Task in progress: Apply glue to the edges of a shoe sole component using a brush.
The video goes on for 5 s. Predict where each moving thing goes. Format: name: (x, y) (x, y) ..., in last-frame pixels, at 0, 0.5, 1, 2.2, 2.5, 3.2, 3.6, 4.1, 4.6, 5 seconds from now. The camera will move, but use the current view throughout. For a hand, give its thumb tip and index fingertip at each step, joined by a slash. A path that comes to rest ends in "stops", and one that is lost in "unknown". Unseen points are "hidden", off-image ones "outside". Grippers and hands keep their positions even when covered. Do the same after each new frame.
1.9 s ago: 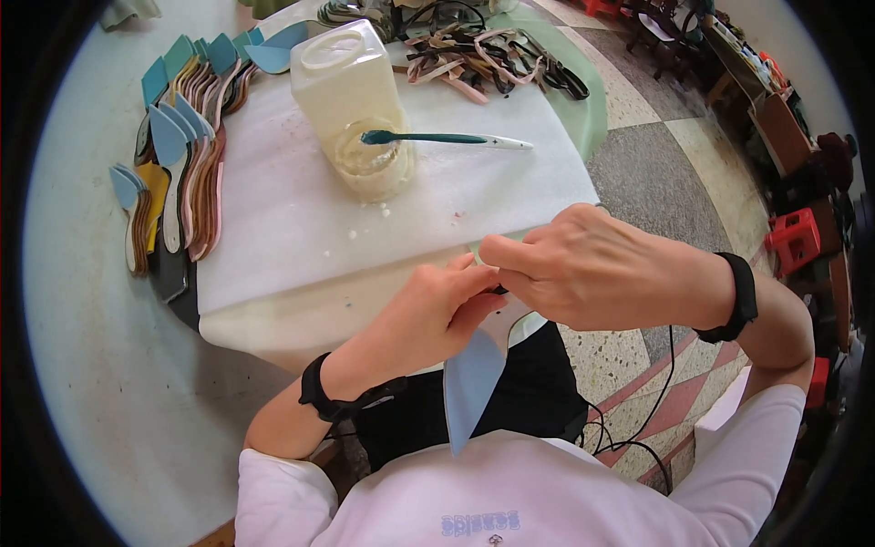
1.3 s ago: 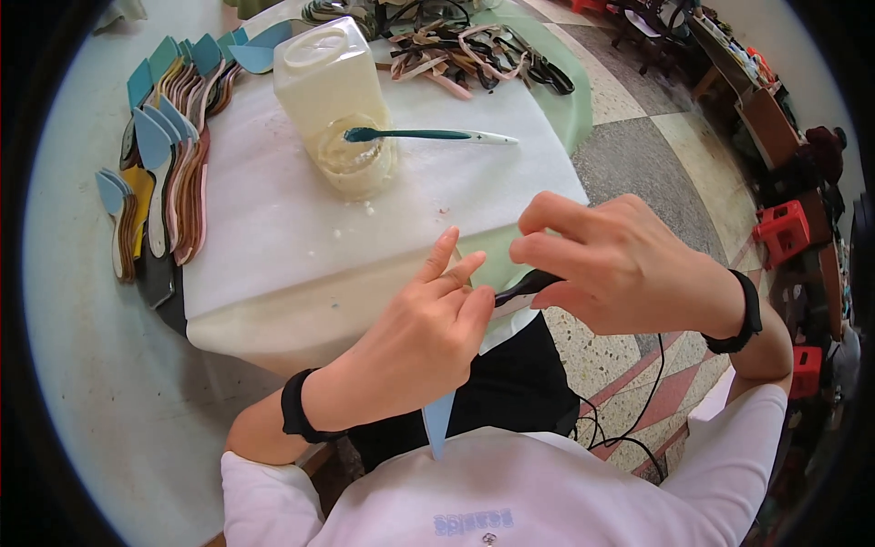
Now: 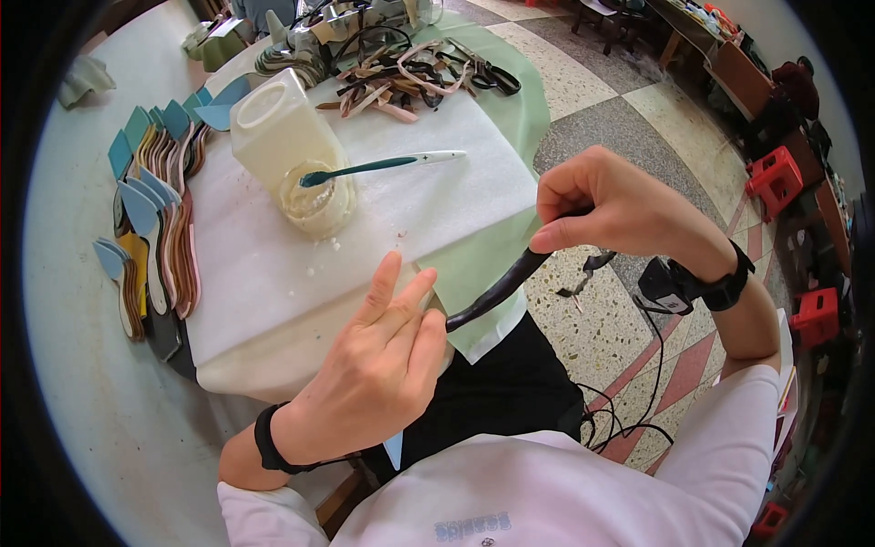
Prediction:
white insole with blue toe: (443, 356) (429, 359) (418, 354) (424, 357) (416, 348) (428, 338) (412, 343) (390, 327) (398, 308) (411, 310)
black edging strip: (524, 268) (516, 270) (501, 281) (447, 271) (459, 260) (468, 289) (446, 306) (411, 280) (399, 238) (394, 229)
left hand: (422, 339)/(422, 327) (391, 341)/(403, 333) (383, 341)/(405, 333) (437, 303)/(444, 289) (429, 309)/(428, 301) (399, 345)/(402, 330) (381, 344)/(390, 326) (361, 324)/(367, 303) (367, 300)/(360, 259) (374, 269)/(381, 225)
right hand: (540, 248)/(567, 239) (529, 256)/(535, 240) (531, 260)/(530, 257) (461, 245)/(468, 246) (439, 247)/(444, 247) (459, 279)/(476, 280) (445, 289)/(459, 288) (425, 267)/(429, 281) (423, 247)/(416, 239) (426, 233)/(428, 235)

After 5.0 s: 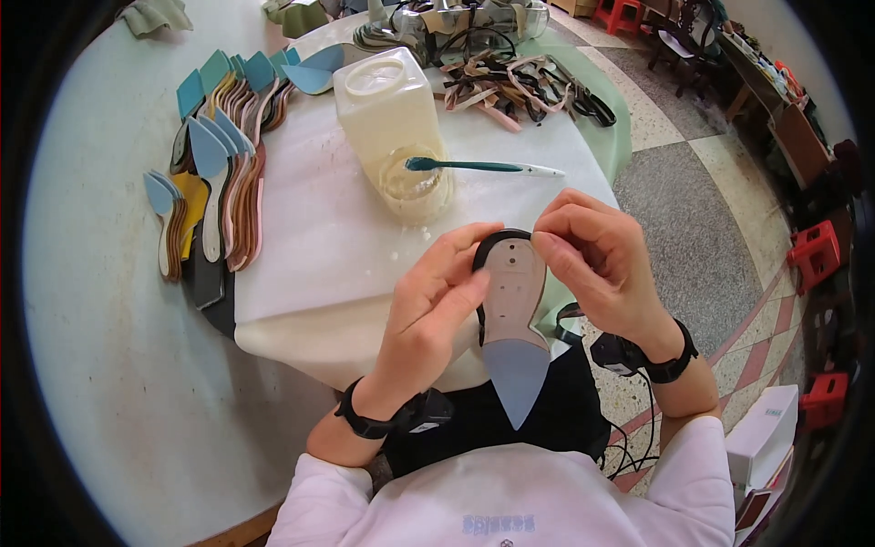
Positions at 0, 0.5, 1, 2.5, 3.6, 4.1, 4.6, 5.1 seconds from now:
white insole with blue toe: (511, 315) (521, 307) (519, 300) (514, 303) (488, 331) (464, 329) stops
black edging strip: (511, 234) (518, 203) (519, 170) (501, 175) (467, 245) (433, 252) (426, 245) (421, 240)
left hand: (485, 268)/(498, 226) (496, 244)/(513, 244) (498, 304)/(508, 284) (493, 338)/(494, 297) (452, 250)/(470, 247) (394, 256)/(420, 253) (382, 253)/(411, 247) (381, 243)/(413, 245)
right hand: (542, 245)/(540, 246) (548, 211)/(544, 222) (551, 179)/(545, 194) (528, 180)/(530, 198) (492, 251)/(497, 248) (508, 277)/(483, 236) (510, 291)/(482, 261) (507, 293)/(474, 263)

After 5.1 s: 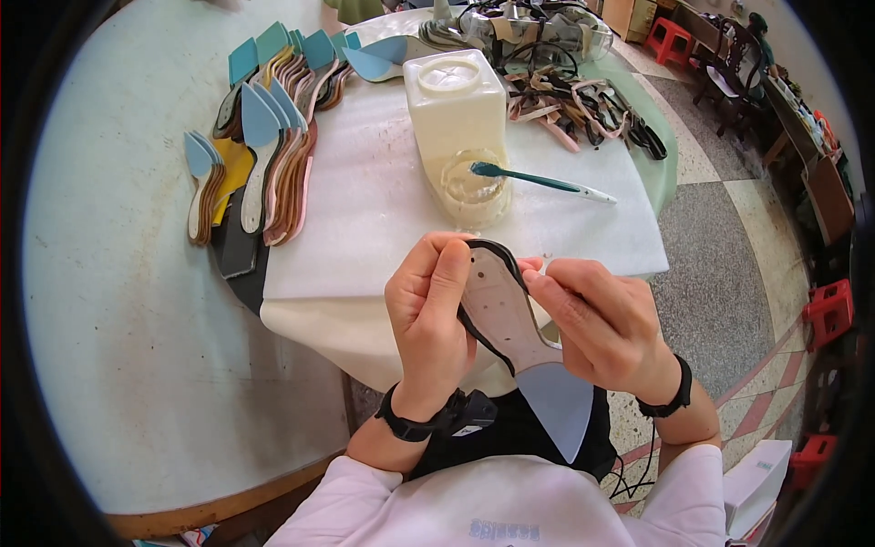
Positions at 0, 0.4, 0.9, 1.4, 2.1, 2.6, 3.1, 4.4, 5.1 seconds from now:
white insole with blue toe: (518, 339) (513, 332) (533, 334) (538, 329) (530, 311) (517, 312) (512, 303) (506, 315) (519, 312)
black edging strip: (489, 245) (485, 238) (524, 266) (524, 249) (504, 199) (479, 196) (472, 207) (487, 203) (507, 182)
left hand: (452, 241)/(482, 248) (447, 233)/(485, 249) (504, 268)/(523, 268) (492, 249)/(519, 251) (485, 222)/(525, 219) (445, 223)/(504, 230) (428, 235)/(495, 229) (461, 233)/(511, 237) (484, 198)/(526, 204)
right hand: (560, 309)/(539, 275) (556, 314)/(527, 270) (547, 287)/(553, 285) (548, 293)/(560, 290) (566, 262)/(561, 257) (553, 287)/(540, 301) (540, 300)/(567, 305) (537, 307)/(538, 302) (535, 299)/(549, 302)

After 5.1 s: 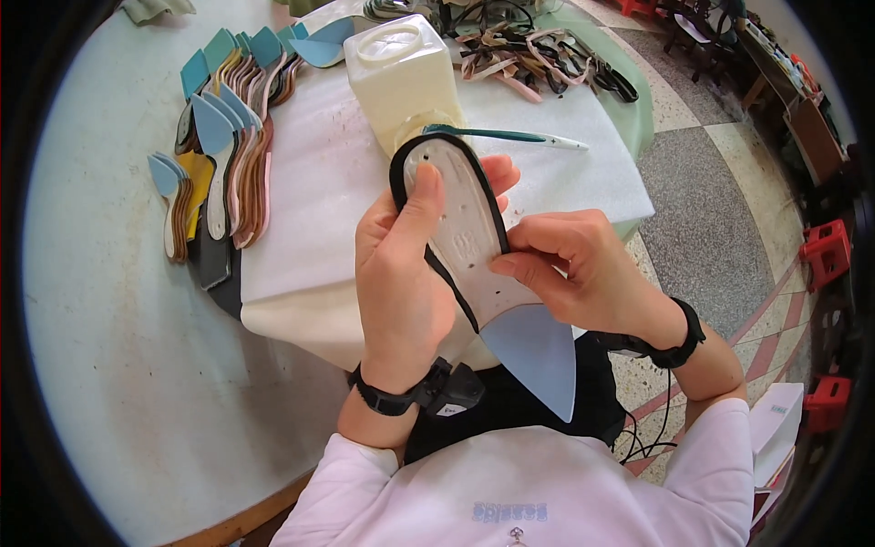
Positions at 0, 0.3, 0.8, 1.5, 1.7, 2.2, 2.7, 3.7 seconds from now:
white insole with blue toe: (484, 276) (496, 254) (431, 268) (407, 271) (405, 271) (434, 268) (444, 268) (387, 285)
black edging strip: (451, 138) (452, 85) (359, 103) (316, 136) (314, 135) (380, 105) (411, 95) (293, 172)
left hand: (422, 157)/(476, 158) (456, 196)/(507, 178) (369, 228)/(450, 215) (353, 267)/(433, 235) (357, 274)/(436, 234) (394, 221)/(456, 221) (425, 214)/(476, 216) (339, 299)/(427, 275)
right hand: (505, 260)/(521, 261) (506, 227)/(515, 223) (504, 235)/(488, 265) (503, 268)/(525, 270) (504, 268)/(526, 273) (514, 274)/(504, 273) (502, 266)/(499, 254) (504, 276)/(502, 265)

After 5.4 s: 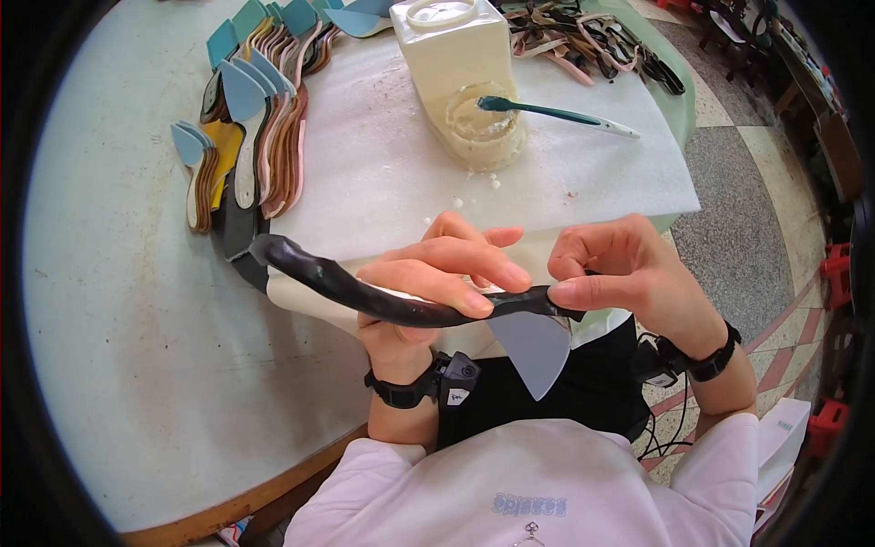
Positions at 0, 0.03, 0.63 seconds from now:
white insole with blue toe: (451, 312) (451, 310) (479, 258)
black edging strip: (328, 276) (329, 273) (422, 117)
left hand: (395, 323)/(476, 316) (395, 323)/(476, 316) (449, 262)/(530, 249)
right hand: (557, 297)/(577, 299) (556, 295)/(575, 300) (564, 278)/(560, 261)

